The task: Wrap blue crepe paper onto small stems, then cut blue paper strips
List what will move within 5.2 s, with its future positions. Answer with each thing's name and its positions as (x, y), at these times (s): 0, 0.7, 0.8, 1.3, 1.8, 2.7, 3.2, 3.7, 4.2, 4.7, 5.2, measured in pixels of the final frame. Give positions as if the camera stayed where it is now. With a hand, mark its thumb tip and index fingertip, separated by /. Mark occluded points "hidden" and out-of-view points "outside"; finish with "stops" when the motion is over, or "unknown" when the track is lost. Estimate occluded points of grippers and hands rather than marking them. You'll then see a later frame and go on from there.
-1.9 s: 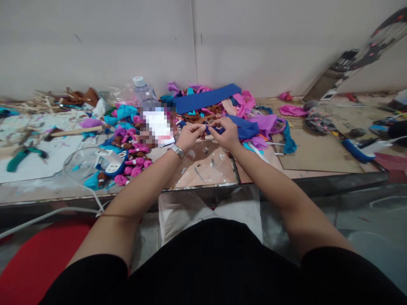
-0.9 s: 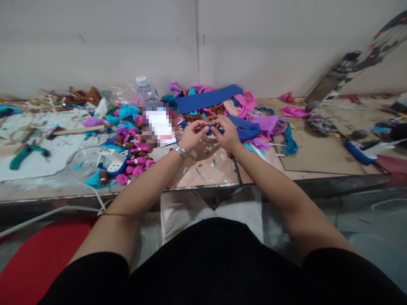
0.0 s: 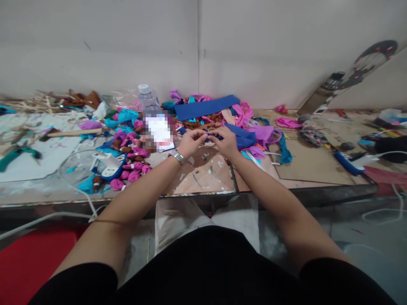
blue crepe paper strip: (240, 137) (241, 137) (241, 137) (241, 136) (240, 137) (222, 138) (242, 136) stops
left hand: (209, 134)/(208, 135) (207, 131)/(205, 135) (207, 131)/(204, 135) (208, 134)/(207, 137) (200, 125)/(198, 129) (199, 126)/(196, 131) (203, 131)/(200, 135) (207, 134)/(206, 136) (208, 134)/(208, 139) (209, 135)/(206, 138) (207, 133)/(205, 135)
right hand: (208, 136)/(208, 135) (209, 136)/(208, 133) (210, 135)/(209, 133) (209, 136)/(207, 130) (208, 137)/(211, 124) (228, 129)/(222, 133) (213, 135)/(209, 131) (208, 136)/(208, 137) (210, 136)/(207, 134) (212, 134)/(211, 133) (211, 135)/(210, 135)

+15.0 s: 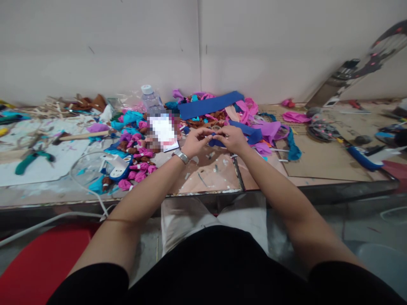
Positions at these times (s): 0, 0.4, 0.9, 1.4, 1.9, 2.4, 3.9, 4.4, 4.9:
right hand: (212, 136)/(213, 137) (211, 138)/(214, 135) (214, 135)/(215, 135) (213, 136)/(215, 133) (216, 133)/(213, 129) (218, 131)/(215, 127) (213, 137)/(211, 131) (214, 136)/(211, 132) (215, 134)/(215, 130)

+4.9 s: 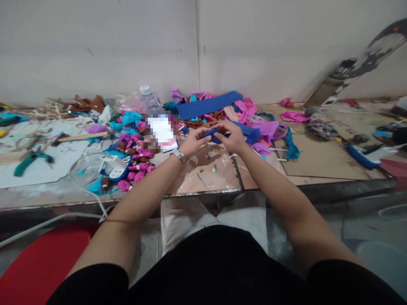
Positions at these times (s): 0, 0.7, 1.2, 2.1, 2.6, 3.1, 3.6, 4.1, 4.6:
left hand: (213, 138)/(212, 132) (210, 132)/(209, 130) (213, 134)/(212, 132) (211, 134)/(211, 130) (213, 135)/(212, 129) (210, 130)/(205, 136) (209, 130)/(206, 131) (209, 132)/(211, 134) (210, 134)/(214, 135)

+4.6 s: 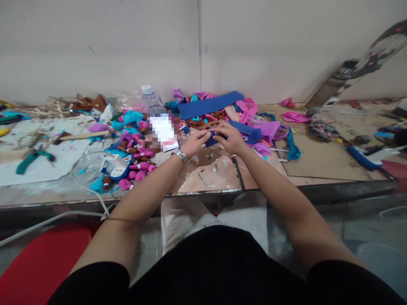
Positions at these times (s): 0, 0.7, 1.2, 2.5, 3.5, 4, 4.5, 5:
left hand: (211, 134)/(215, 135) (215, 138)/(216, 130) (214, 135)/(215, 133) (213, 135)/(213, 130) (212, 135)/(212, 129) (213, 135)/(215, 134) (209, 129)/(205, 134) (210, 131)/(205, 134)
right hand: (213, 137)/(208, 132) (213, 136)/(217, 135) (211, 139)/(218, 137) (214, 133)/(215, 134) (214, 134)/(215, 135) (214, 136)/(208, 131) (218, 129)/(216, 124) (219, 127)/(218, 124)

